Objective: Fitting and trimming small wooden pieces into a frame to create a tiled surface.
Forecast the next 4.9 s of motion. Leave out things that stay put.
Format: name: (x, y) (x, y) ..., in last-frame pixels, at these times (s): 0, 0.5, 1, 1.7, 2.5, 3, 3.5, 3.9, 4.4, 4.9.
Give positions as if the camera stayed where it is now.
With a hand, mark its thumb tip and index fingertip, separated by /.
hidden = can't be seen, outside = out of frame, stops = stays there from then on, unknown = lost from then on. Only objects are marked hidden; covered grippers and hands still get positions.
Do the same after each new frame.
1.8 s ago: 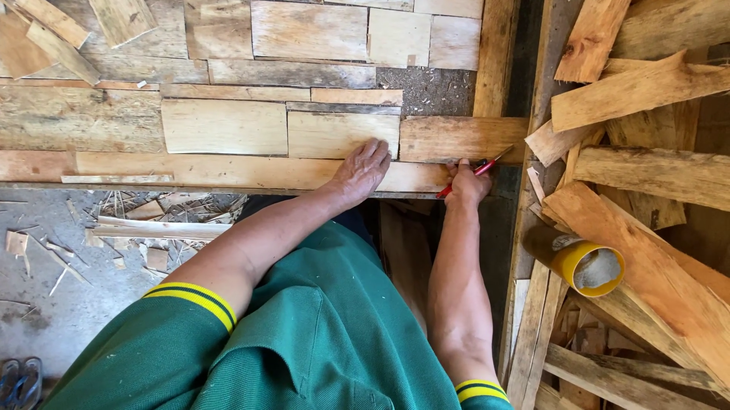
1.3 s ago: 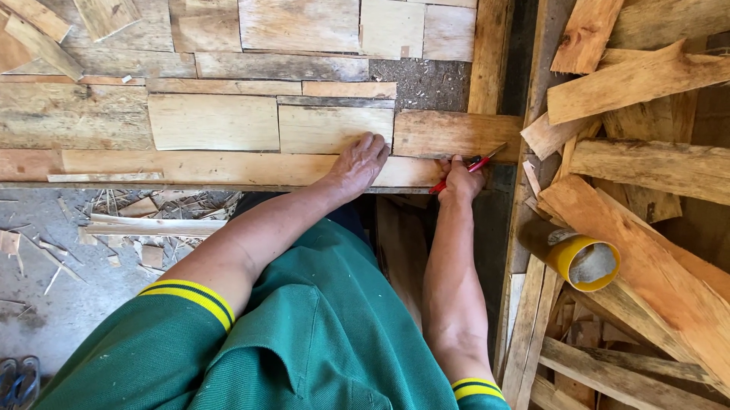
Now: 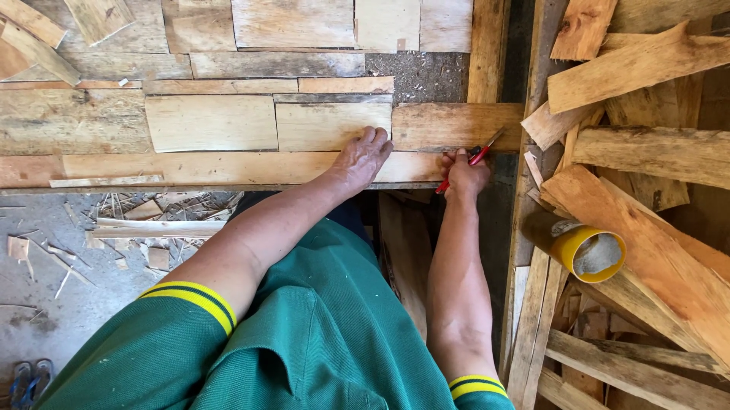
red utility knife: (473, 161) (474, 158) (479, 164) (480, 173) (478, 180) (453, 136) (449, 136) (449, 136) (455, 140) (463, 135)
left hand: (373, 164)/(385, 142) (375, 159)/(386, 141) (373, 161)/(388, 141) (366, 164)/(385, 142) (370, 162)/(389, 142) (380, 146)/(390, 135) (375, 148)/(389, 135) (411, 150)/(419, 135) (427, 145)/(431, 137) (420, 145)/(439, 121)
right hand: (462, 149)/(460, 151) (461, 147)/(459, 150) (467, 154)/(467, 155) (501, 152)/(495, 152) (487, 155)/(487, 158) (437, 142)/(458, 123) (435, 142)/(459, 125) (436, 142)/(458, 124) (444, 146)/(460, 125) (459, 146)/(470, 124)

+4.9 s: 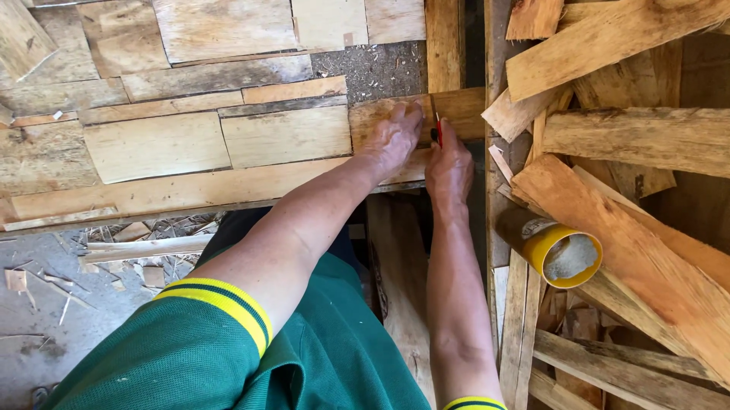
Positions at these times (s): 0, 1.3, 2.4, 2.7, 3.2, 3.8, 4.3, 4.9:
red utility knife: (438, 131) (437, 129) (437, 136) (437, 144) (436, 158) (443, 143) (443, 126) (442, 138)
left hand: (396, 144)/(415, 117) (410, 136)/(421, 98) (409, 127)/(421, 91) (392, 126)/(412, 112) (404, 127)/(407, 128) (410, 129)/(426, 102) (410, 134)/(426, 99) (418, 135)/(431, 103)
right hand: (435, 143)/(445, 119) (437, 139)/(443, 115) (438, 156)/(442, 131) (438, 163)/(441, 137) (436, 175)/(440, 154) (440, 162)/(451, 136) (441, 144)/(448, 121) (444, 155)/(447, 132)

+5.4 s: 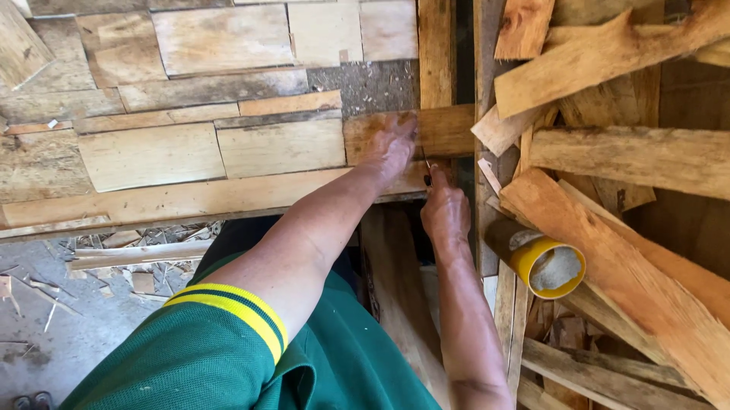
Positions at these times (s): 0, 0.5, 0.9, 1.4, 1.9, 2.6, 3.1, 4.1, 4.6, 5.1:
red utility knife: (429, 172) (433, 185) (430, 146) (425, 138) (424, 137) (442, 194) (427, 219) (433, 221) (408, 187) (387, 164)
brown wood veneer slat: (411, 136) (411, 128) (410, 132) (409, 133) (408, 135) (412, 140) (412, 132) (335, 158) (321, 178) (270, 199)
left hand: (400, 149)/(414, 121) (399, 138)/(412, 110) (398, 147)/(410, 136) (399, 145)/(413, 114) (401, 147)/(410, 115) (404, 150)/(411, 140) (393, 132)/(407, 115) (348, 144)/(335, 135) (328, 159)/(319, 156) (301, 165)/(289, 157)
right hand: (430, 192)/(432, 169) (431, 198)/(436, 178) (428, 165)/(436, 141) (426, 152)/(432, 130) (428, 155)/(428, 131) (439, 211)/(445, 189) (422, 230)/(435, 210) (415, 208)/(426, 204) (408, 179)/(396, 170) (352, 169)/(366, 170)

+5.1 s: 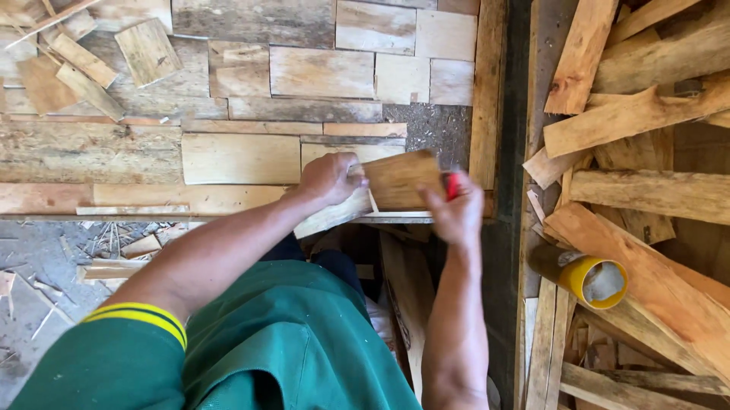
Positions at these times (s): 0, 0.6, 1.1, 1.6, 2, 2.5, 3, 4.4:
red utility knife: (452, 184) (447, 178) (422, 183) (420, 159) (374, 136) (381, 176) (486, 194) (473, 182)
brown wood veneer slat: (334, 211) (303, 205) (298, 203) (252, 190) (265, 165) (322, 170) (438, 162) (427, 159)
short wood veneer offcut: (403, 181) (395, 194) (369, 178) (372, 130) (334, 105) (326, 101) stops
left hand: (367, 182)/(355, 175) (341, 203)/(344, 194) (323, 165)/(327, 165) (261, 145)/(267, 137) (271, 116)/(273, 114) (338, 122)/(341, 116) (369, 156)/(375, 161) (380, 188)/(388, 169)
right hand: (419, 187)/(432, 189) (417, 187)/(425, 175) (386, 183)/(401, 183) (403, 144)/(408, 149) (359, 118)/(365, 125) (360, 169)/(363, 159) (467, 183)/(474, 179) (459, 179)/(462, 177)

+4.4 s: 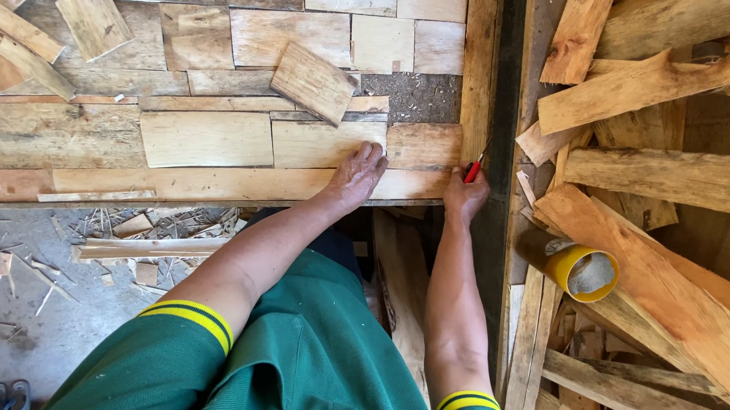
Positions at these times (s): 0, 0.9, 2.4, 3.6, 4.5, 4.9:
red utility knife: (472, 171) (464, 174) (375, 128) (404, 177) (444, 177) (442, 181)
short wood veneer offcut: (313, 83) (313, 83) (319, 84) (348, 154) (381, 205) (387, 201)
left hand: (373, 177)/(382, 157) (374, 176)/(384, 155) (286, 99)/(279, 68) (309, 166)/(310, 165) (369, 199)/(364, 176) (362, 192)/(365, 179)
right hand: (458, 167)/(461, 165) (456, 172)/(454, 166) (360, 130)/(361, 124) (382, 172)/(396, 164) (421, 172)/(440, 162) (416, 184)/(428, 174)

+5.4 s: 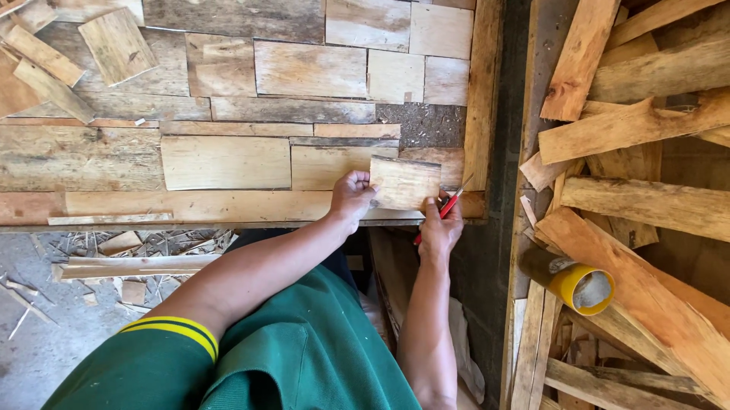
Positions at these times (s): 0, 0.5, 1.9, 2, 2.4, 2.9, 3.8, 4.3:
red utility knife: (448, 206) (474, 171) (465, 151) (466, 152) (465, 152) (466, 152) (468, 152) (474, 153)
short wood veneer offcut: (405, 184) (434, 152) (428, 144) stops
left hand: (378, 186)/(375, 178) (381, 180)/(391, 166) (387, 179)/(398, 157) stops
right hand: (429, 199)/(436, 193) (458, 166)/(470, 158) (450, 152)/(460, 156) (450, 151)/(459, 157) (449, 149)/(458, 153) (451, 150)/(459, 153) (452, 150)/(460, 152) (456, 153)/(461, 149)

